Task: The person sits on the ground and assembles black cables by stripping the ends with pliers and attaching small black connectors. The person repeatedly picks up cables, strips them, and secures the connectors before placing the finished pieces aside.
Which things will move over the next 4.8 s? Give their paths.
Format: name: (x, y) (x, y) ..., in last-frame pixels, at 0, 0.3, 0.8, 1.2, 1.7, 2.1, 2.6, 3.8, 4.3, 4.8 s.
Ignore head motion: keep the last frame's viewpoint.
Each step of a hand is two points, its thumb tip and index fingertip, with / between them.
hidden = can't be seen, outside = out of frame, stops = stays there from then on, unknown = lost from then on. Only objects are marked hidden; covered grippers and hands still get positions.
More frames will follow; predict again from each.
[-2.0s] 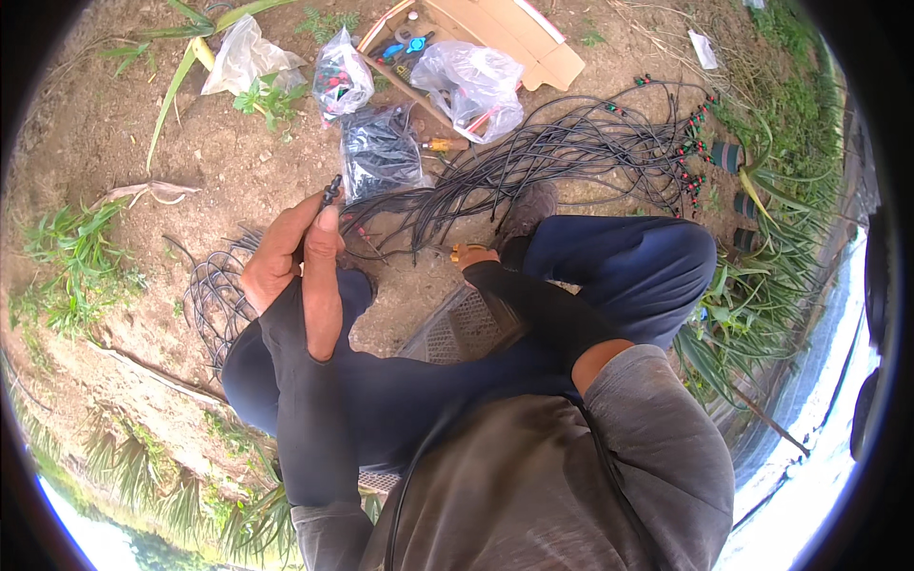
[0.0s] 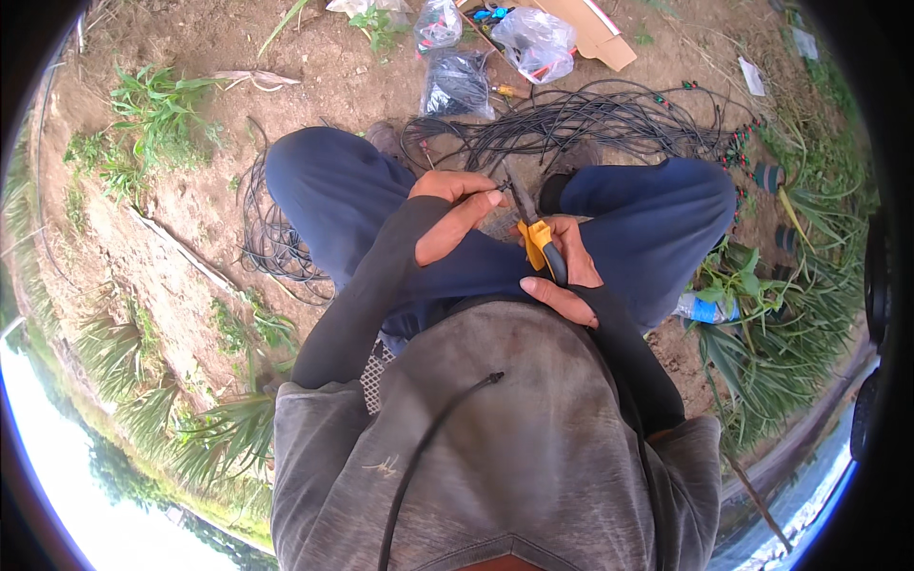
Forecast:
yellow-handled pliers: (536, 236) (544, 256) (549, 269) (546, 279) (545, 279) (554, 271) (549, 278) (552, 272) (548, 270) (559, 267)
black cable: (478, 193) (462, 179) (455, 193) (464, 199) (433, 201) (441, 195) (463, 196) (457, 197) (433, 202) (448, 192)
left hand: (494, 198)/(495, 203) (511, 219)/(507, 221) (510, 236)/(513, 242) (499, 250)/(504, 257) (498, 250)/(500, 240) (513, 234)/(518, 218) (509, 243)/(514, 265) (511, 234)/(514, 221) (500, 235)/(505, 220) (514, 239)/(521, 230)
right hand: (528, 278)/(540, 214) (530, 300)/(538, 226) (542, 298)/(532, 249) (547, 308)/(529, 266) (547, 309)/(531, 273) (551, 306)/(536, 267) (544, 303)/(532, 267) (548, 304)/(537, 266) (542, 300)/(531, 264) (555, 288)/(542, 256)

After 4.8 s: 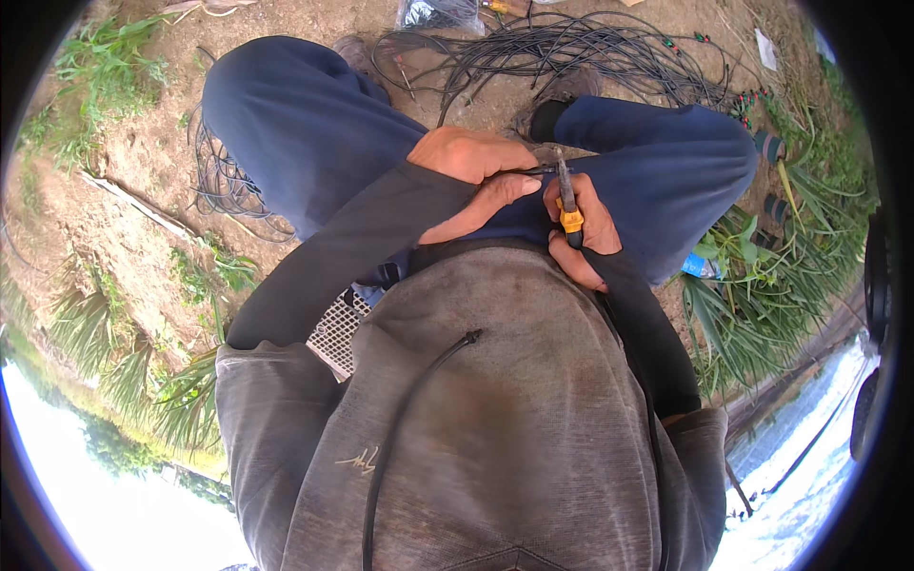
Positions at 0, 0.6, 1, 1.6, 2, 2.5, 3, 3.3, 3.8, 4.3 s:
yellow-handled pliers: (570, 213) (558, 243) (560, 231) (552, 206) (565, 193) (555, 202) (561, 110) (537, 45) (521, 49) (506, 90)
black cable: (443, 114) (440, 130) (422, 134) (419, 118) (433, 97) (448, 92) (468, 48) (506, 57) outside outside
left hand: (526, 178)/(534, 168) (537, 235)/(533, 253) (527, 219)/(521, 206) (514, 169)/(523, 146) (528, 143)/(533, 128) (539, 149)/(530, 162) outside/(512, 18) (540, 111)/(553, 137) outside unknown
right hand: (562, 236)/(552, 199) (554, 245)/(543, 219) (558, 245)/(551, 214) (547, 245)/(535, 198) (549, 241)/(543, 187) (541, 242)/(534, 196) (555, 125)/(539, 95) (546, 49)/(526, 38) (523, 114)/(509, 77) (509, 105)/(514, 92)

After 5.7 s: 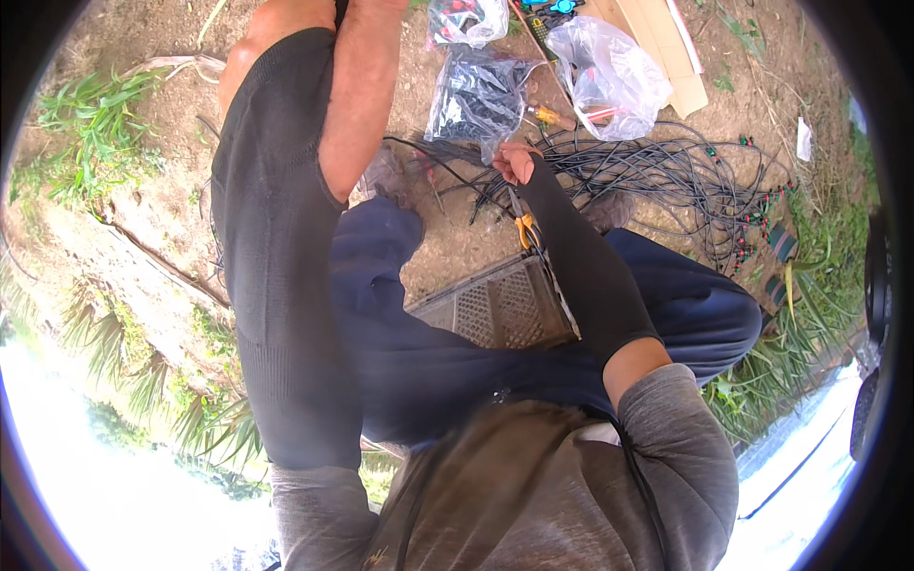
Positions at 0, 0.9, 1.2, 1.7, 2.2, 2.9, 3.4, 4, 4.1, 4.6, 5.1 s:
black cable: (421, 150) (378, 9) (383, 6) (431, 219) (616, 253) (613, 388) (580, 421) (561, 410) (558, 416) (535, 424) (544, 421)
small black connector: hidden hidden hidden (545, 162) (670, 301) (634, 395) (597, 408) (592, 410) (600, 415) (594, 442) (583, 427)
left hand: outside outside outside outside (635, 276)/(643, 255) (598, 402)/(621, 368) (578, 425)/(594, 399) (556, 419)/(566, 404) (553, 424)/(564, 409) (545, 425)/(554, 425) (543, 424)/(548, 423)
right hand: (504, 154)/(500, 145) (491, 134)/(503, 130) (493, 133)/(500, 131) (548, 165)/(553, 151) (665, 315)/(691, 286) (625, 402)/(642, 388) (590, 413)/(606, 409) (588, 421)/(596, 407) (600, 423)/(605, 409) (590, 449)/(604, 436) (576, 433)/(590, 423)

